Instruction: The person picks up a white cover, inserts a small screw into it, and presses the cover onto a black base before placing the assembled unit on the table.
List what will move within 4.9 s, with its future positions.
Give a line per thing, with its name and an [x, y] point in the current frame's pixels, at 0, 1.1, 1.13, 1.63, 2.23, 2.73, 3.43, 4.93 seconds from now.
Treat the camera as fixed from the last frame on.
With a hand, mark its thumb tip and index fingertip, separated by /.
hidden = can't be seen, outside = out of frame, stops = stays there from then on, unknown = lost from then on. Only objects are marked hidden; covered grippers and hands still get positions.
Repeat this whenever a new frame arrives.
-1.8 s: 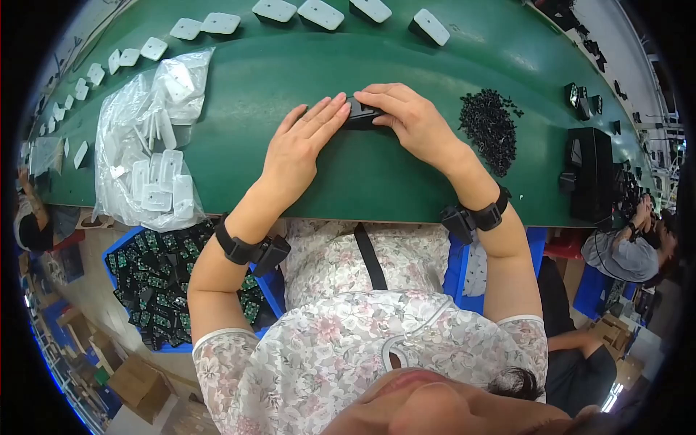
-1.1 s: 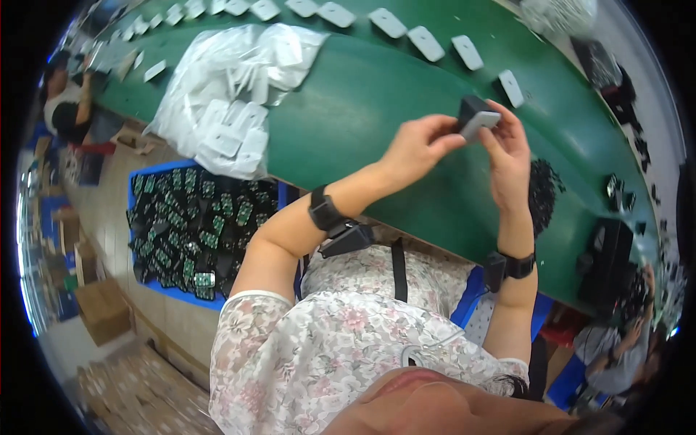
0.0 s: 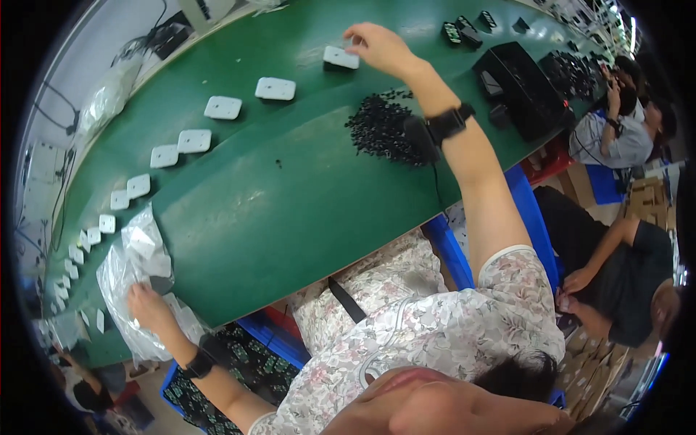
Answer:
black base with white cover: [340, 59] [322, 58] stops
white plastic cover: hidden [301, 162] [299, 163] [285, 161] [282, 148] [282, 148] [293, 150] [278, 188]
black plastic base: [498, 115] [498, 115] [498, 115] [498, 115] [498, 115] [498, 115] [498, 115] [319, 175]
small black screw: hidden [300, 141] [297, 144] [294, 156] [290, 159] [288, 158] [285, 160] [286, 182]
left hand: [143, 281]/[139, 285] [284, 162]/[281, 144] [287, 162]/[284, 144] [288, 169]/[288, 155] [284, 162]/[283, 152] [283, 162]/[285, 163] [281, 162]/[286, 153] [278, 202]/[266, 172]
right hand: [348, 55]/[349, 43] [305, 137]/[298, 132] [303, 141]/[297, 133] [301, 153]/[303, 148] [302, 156]/[303, 151] [297, 159]/[301, 155] [296, 158]/[306, 144] [344, 177]/[321, 158]

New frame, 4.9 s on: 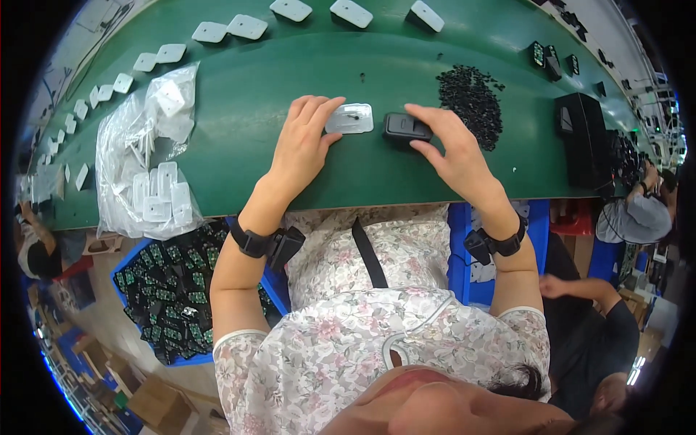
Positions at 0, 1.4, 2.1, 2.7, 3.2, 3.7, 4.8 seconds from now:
white plastic cover: [349, 119] [361, 75] [485, 37] [464, 25] stops
black plastic base: [406, 127] [349, 66] [474, 41] [454, 30] stops
white plastic cover: hidden hidden hidden hidden [287, 78] [373, 90] [378, 88]
left hand: [333, 133]/[340, 97] [366, 100]/[358, 88] [126, 214]/[123, 205] [130, 189]/[124, 175] [270, 81]/[264, 73] [359, 92]/[369, 78] [365, 98]/[369, 89]
right hand: [418, 142]/[409, 112] [384, 87]/[382, 51] [488, 32]/[483, 27] [471, 52]/[471, 48] [429, 62]/[436, 62] [389, 78]/[385, 66] [394, 94]/[398, 89]

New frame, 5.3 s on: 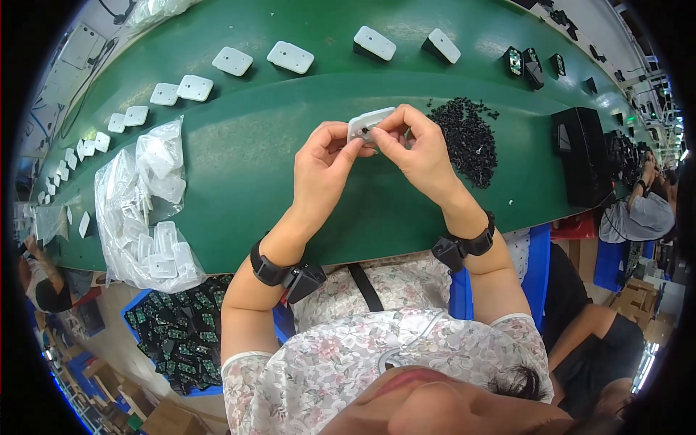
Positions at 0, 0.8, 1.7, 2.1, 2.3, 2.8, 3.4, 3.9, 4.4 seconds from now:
white plastic cover: [370, 124] [373, 141] [298, 151] [308, 147] [316, 149] [342, 185] hidden hidden [413, 100]
black plastic base: [514, 61] [514, 61] [510, 52] [463, 46] [417, 167] [415, 181] [330, 187] [340, 182] [408, 83]
small black screw: [365, 130] hidden [289, 147] [303, 147] [310, 148] [345, 178] hidden hidden hidden
left hand: [358, 138]/[361, 130] [361, 141]/[357, 140] [281, 125]/[282, 125] [317, 160]/[290, 132] [306, 165]/[299, 133] [325, 189]/[332, 156] [295, 194]/[320, 167] [324, 197]/[327, 166] [353, 174]/[336, 140]
right hand: [375, 133]/[382, 131] [371, 141]/[385, 133] [491, 46]/[513, 49] [447, 60]/[455, 35] [402, 172]/[403, 140] [420, 191]/[418, 163] [350, 193]/[335, 169] [350, 186]/[341, 157] [419, 98]/[421, 65]

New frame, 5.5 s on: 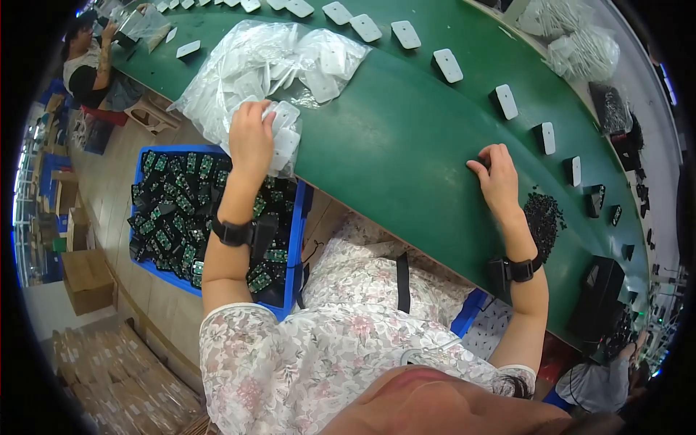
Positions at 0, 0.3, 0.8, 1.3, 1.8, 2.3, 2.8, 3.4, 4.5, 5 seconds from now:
white plastic cover: hidden hidden [461, 158] [504, 186] [507, 193] [519, 162] [521, 165] [517, 179] [467, 162] [459, 160]
black plastic base: [593, 204] [593, 204] [593, 204] [593, 204] [593, 204] [593, 204] [593, 204] [593, 204] [557, 198] [498, 217]
small black screw: hidden hidden [494, 162] [491, 171] [492, 168] [491, 165] [489, 168] [488, 171] hidden [448, 152]
left hand: [275, 115]/[272, 102] [288, 110]/[287, 92] [441, 139]/[452, 131] [483, 170]/[490, 167] [479, 170]/[482, 166] [485, 169]/[486, 165] [487, 166]/[488, 168] [489, 170]/[490, 170] [454, 167]/[457, 136] [432, 157]/[455, 141]
right hand: [476, 160]/[485, 153] [484, 158]/[489, 154] [496, 164]/[494, 161] [497, 168]/[501, 163] [497, 173]/[499, 172] [496, 172]/[498, 175] [494, 171]/[500, 172] [492, 175]/[500, 178] [535, 196]/[566, 182] [471, 216]/[490, 198]

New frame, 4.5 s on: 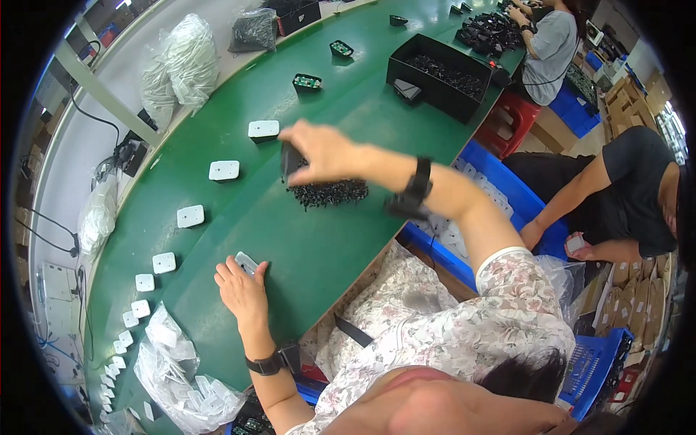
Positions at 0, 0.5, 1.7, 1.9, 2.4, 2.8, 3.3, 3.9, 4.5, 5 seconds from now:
white plastic cover: [247, 264] [245, 271] hidden hidden [240, 246] [274, 141] [261, 143] stops
black plastic base: [293, 161] [293, 254] [257, 278] [258, 278] [243, 228] [251, 194] [262, 150] stops
white plastic cover: hidden hidden hidden hidden hidden hidden hidden hidden [246, 283] [249, 235]
left hand: [259, 263]/[231, 256] [246, 285]/[232, 265] [262, 301]/[259, 273] [267, 299]/[260, 272] [271, 252]/[249, 238] [237, 325]/[225, 317] [202, 383]/[193, 379] [185, 354]/[178, 353] [244, 286]/[236, 279] [247, 243]/[239, 227]
right hand: [294, 179]/[286, 133] [302, 261]/[284, 242] [281, 266]/[257, 265] [281, 267]/[257, 264] [259, 229]/[245, 200] [307, 99]/[299, 90] [312, 79]/[309, 71] [328, 165]/[327, 156] [321, 169]/[324, 165] [271, 192]/[274, 193]

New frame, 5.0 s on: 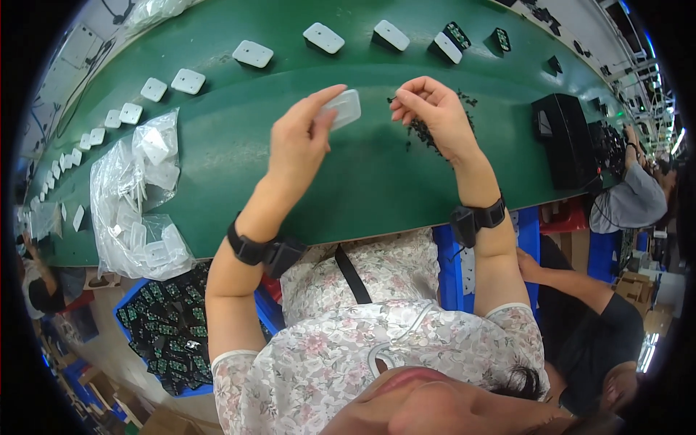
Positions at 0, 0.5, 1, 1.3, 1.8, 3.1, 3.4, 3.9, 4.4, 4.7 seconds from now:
white plastic cover: [341, 110] [352, 136] [346, 121] [352, 114] [353, 118] [284, 139] [313, 124] [308, 147] [313, 129] [317, 116]
black plastic base: [457, 37] [457, 37] [457, 37] [457, 37] [457, 37] [428, 43] [372, 156] [311, 136] [310, 137] [313, 105]
small black screw: [390, 100] [347, 120] [352, 123] [348, 123] [351, 124] [281, 136] hidden hidden hidden hidden
left hand: [331, 115]/[339, 93] [339, 124]/[346, 115] [338, 126]/[339, 107] [344, 130]/[347, 122] [343, 125]/[344, 129] [290, 133]/[273, 116] [307, 140]/[304, 105] [290, 150]/[303, 115] [292, 159]/[306, 125] [306, 128]/[297, 115]
right hand: [401, 92]/[400, 94] [361, 118]/[363, 115] [363, 125]/[366, 121] [358, 124]/[362, 122] [363, 122]/[374, 107] [422, 51]/[427, 33] [384, 173]/[377, 147] [337, 129]/[318, 111] [334, 134]/[316, 119] [327, 109]/[328, 80]

